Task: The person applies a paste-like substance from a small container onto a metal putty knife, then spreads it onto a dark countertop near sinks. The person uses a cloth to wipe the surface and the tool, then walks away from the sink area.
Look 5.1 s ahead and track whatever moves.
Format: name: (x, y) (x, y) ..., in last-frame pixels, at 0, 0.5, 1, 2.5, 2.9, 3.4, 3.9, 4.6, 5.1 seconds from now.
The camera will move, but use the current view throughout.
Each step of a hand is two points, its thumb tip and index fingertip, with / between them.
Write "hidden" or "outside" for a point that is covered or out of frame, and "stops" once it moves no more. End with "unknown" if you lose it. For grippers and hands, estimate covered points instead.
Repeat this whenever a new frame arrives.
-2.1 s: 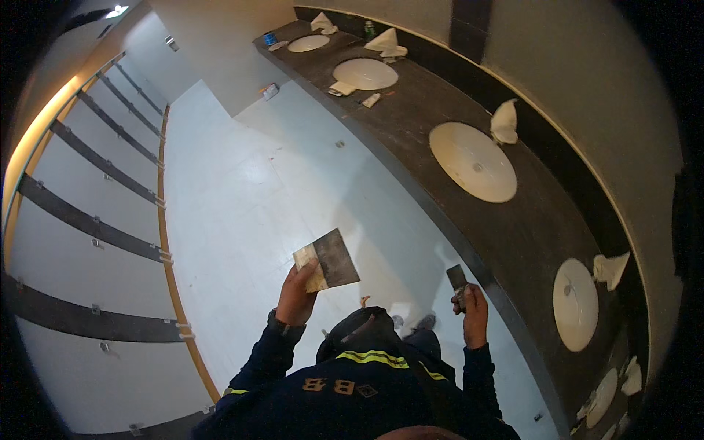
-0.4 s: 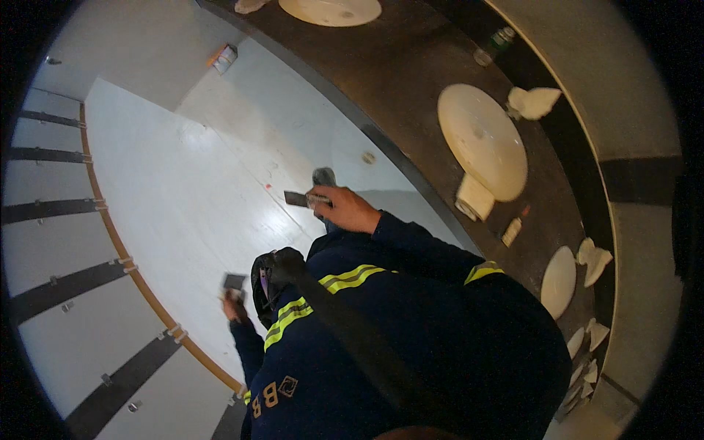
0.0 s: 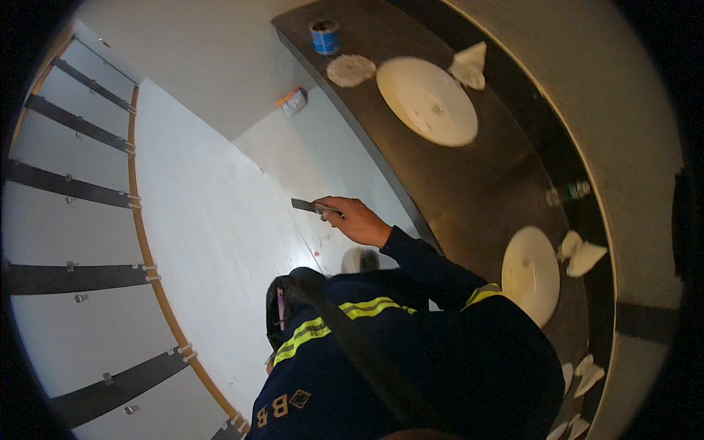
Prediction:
wide metal scraper with wooden handle: (254, 310) (234, 260) (194, 167) (298, 9) (308, 67) (330, 246) (450, 307) (515, 333) (532, 319)
narrow metal putty knife: (312, 207) (315, 19) (327, 13) outside (246, 33) (256, 297) (456, 367) (514, 348) (518, 342)
left hand: (271, 348)/(274, 346) (227, 254)/(231, 254) (187, 165)/(192, 166) (290, 6)/(308, 7) (296, 56)/(315, 62) (315, 223)/(339, 230) (439, 287)/(456, 293) (515, 322)/(521, 316) (534, 313)/(536, 305)
right hand: (328, 212)/(320, 206) (335, 27)/(341, 22) (342, 20)/(346, 18) (300, 24)/(304, 12) (290, 103)/(301, 86) (311, 336)/(324, 319) (433, 376)/(435, 362) (506, 338)/(509, 335) (529, 352)/(531, 356)

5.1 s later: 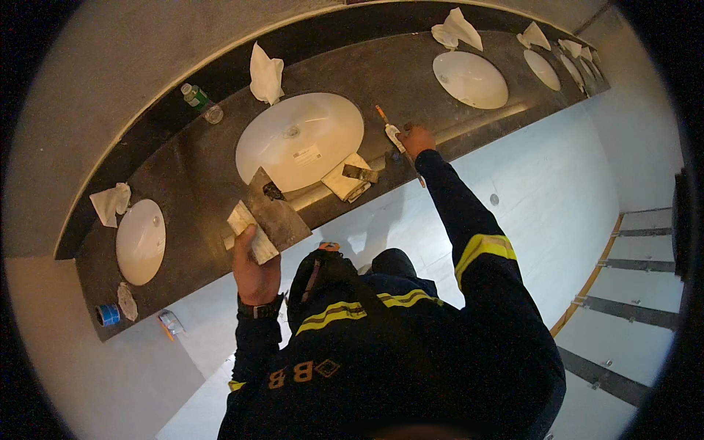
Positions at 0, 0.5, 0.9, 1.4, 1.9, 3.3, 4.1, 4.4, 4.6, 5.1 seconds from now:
wide metal scraper with wooden handle: (267, 217) (296, 213) (367, 179) (415, 171) stops
small white hardener tube: (395, 136) (383, 139) (418, 111) (451, 122) (453, 126) (452, 109) (453, 117) stops
left hand: (247, 228)/(254, 209) (282, 226)/(280, 207) (356, 190)/(347, 171) (407, 179)/(394, 160) stops
right hand: (395, 136)/(404, 129) (385, 134)/(389, 125) (420, 106)/(413, 93) (453, 123)/(436, 110) (453, 129)/(442, 115) (447, 117)/(438, 108) (447, 128)/(446, 112) (447, 129)/(449, 117) stops

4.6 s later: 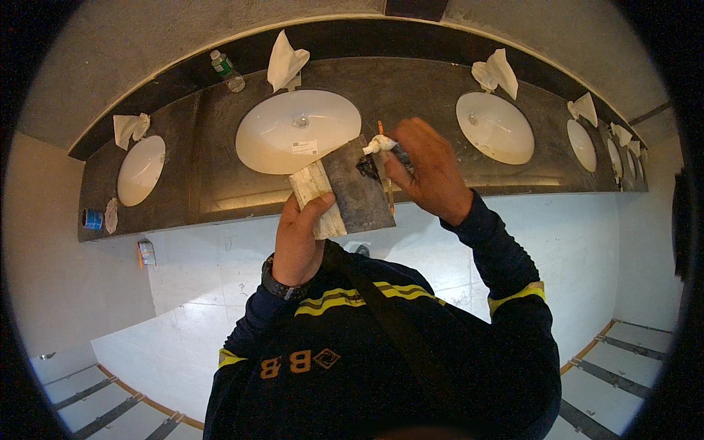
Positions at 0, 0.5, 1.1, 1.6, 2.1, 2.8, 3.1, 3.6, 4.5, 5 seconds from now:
wide metal scraper with wooden handle: (343, 189) (343, 188) (349, 187) (232, 198) (248, 150) (506, 269) (532, 342) (586, 317) (606, 354) (622, 331)
narrow metal putty knife: (332, 178) (332, 178) (332, 178) (332, 178) (330, 168) (587, 368) (585, 414) (618, 352) (623, 368) (622, 358)
small white hardener tube: (386, 146) (386, 147) (382, 160) (406, 160) (413, 169) (413, 169) (413, 169) (413, 169) hidden hidden
left hand: (325, 195)/(330, 180) (327, 195)/(330, 179) (333, 196)/(331, 178) (218, 204)/(219, 188) (242, 178)/(235, 150) (497, 275)/(499, 248) (530, 336)/(540, 325) (590, 313)/(588, 307) (611, 351)/(606, 350) (625, 328)/(623, 327)
right hand: (384, 156)/(394, 143) (385, 159)/(393, 144) (385, 170)/(385, 148) (402, 161)/(409, 154) (343, 181)/(353, 177) (528, 318)/(517, 311) (554, 381)/(549, 371) (575, 351)/(590, 340) (607, 367)/(603, 364) (609, 362)/(607, 358)

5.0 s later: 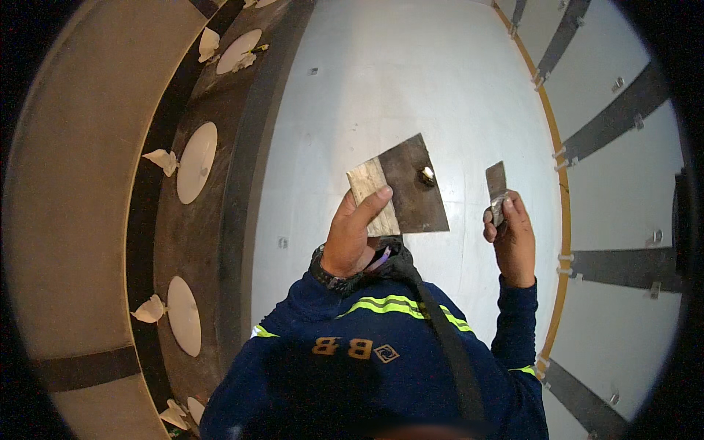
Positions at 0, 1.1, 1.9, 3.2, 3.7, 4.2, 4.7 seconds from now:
wide metal scraper with wooden handle: (398, 188) (323, 20) (337, 5) (368, 14) (361, 13) (361, 12) (353, 7)
narrow metal putty knife: (498, 196) outside outside outside outside outside outside
left hand: (386, 188)/(394, 172) (312, 19)/(319, 20) (328, 8)/(328, 11) (356, 12)/(361, 11) (352, 11)/(355, 9) (354, 12)/(358, 12) (346, 9)/(346, 9)
right hand: (509, 197)/(496, 196) (366, 14)/outside outside/(405, 5) (416, 23)/(396, 5) (421, 10)/outside (411, 12)/outside (428, 8)/(418, 8)

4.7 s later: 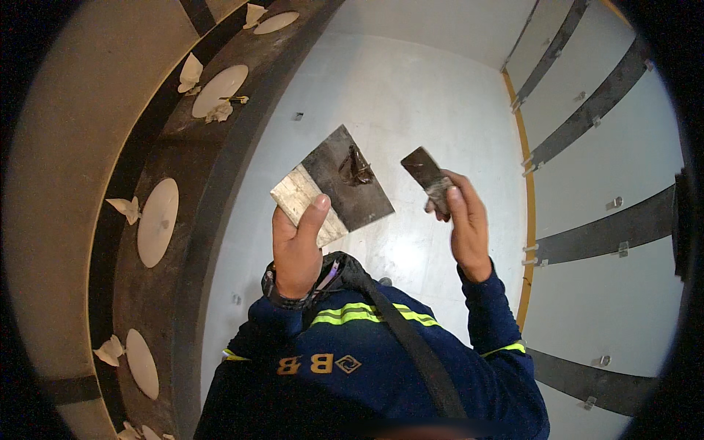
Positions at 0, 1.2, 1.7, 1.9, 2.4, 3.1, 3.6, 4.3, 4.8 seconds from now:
wide metal scraper with wooden handle: (332, 187) (347, 193) (344, 189) (345, 190) (352, 182) (380, 187) (361, 161) (403, 181) (406, 179)
narrow metal putty knife: (431, 181) (408, 180) (412, 182) (401, 172) (390, 167) (417, 177) (423, 180) (440, 170) (473, 168)
left hand: (320, 197)/(323, 182) (329, 197)/(338, 174) (332, 192)/(339, 176) (334, 195)/(342, 182) (339, 185)/(347, 167) (367, 187)/(375, 170) (358, 176)/(356, 170) (390, 182)/(390, 162) (399, 180)/(392, 159)
right hand: (441, 195)/(429, 181) (426, 205)/(406, 180) (429, 216)/(408, 183) (426, 208)/(401, 177) (410, 191)/(394, 163) (421, 164)/(413, 183) (441, 181)/(432, 193) (454, 196)/(445, 166) (487, 194)/(480, 169)

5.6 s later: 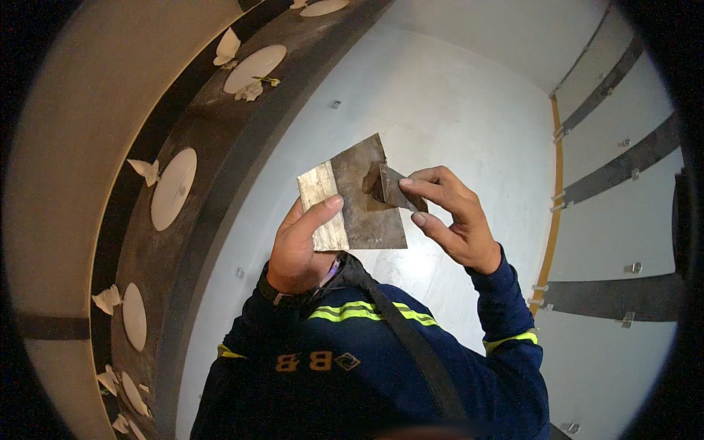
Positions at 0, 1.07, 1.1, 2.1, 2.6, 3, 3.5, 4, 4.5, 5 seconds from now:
wide metal scraper with wooden handle: (352, 197) (187, 166) (189, 170) (200, 184) (215, 170) stops
narrow metal putty knife: (401, 190) (275, 145) (277, 152) (260, 164) (279, 161) (272, 156) (269, 150) (261, 157) (275, 159) (266, 146)
left hand: (336, 197)/(348, 172) (180, 167)/(186, 166) (183, 169)/(188, 169) (196, 180)/(198, 183) (209, 167)/(211, 168) stops
right hand: (419, 215)/(403, 182) (277, 150)/(276, 145) (276, 153)/(276, 148) (259, 168)/(262, 163) (280, 160)/(278, 162) (274, 155)/(273, 159) (272, 148)/(270, 151) (259, 161)/(264, 155) (277, 157)/(274, 161) (268, 145)/(265, 148)

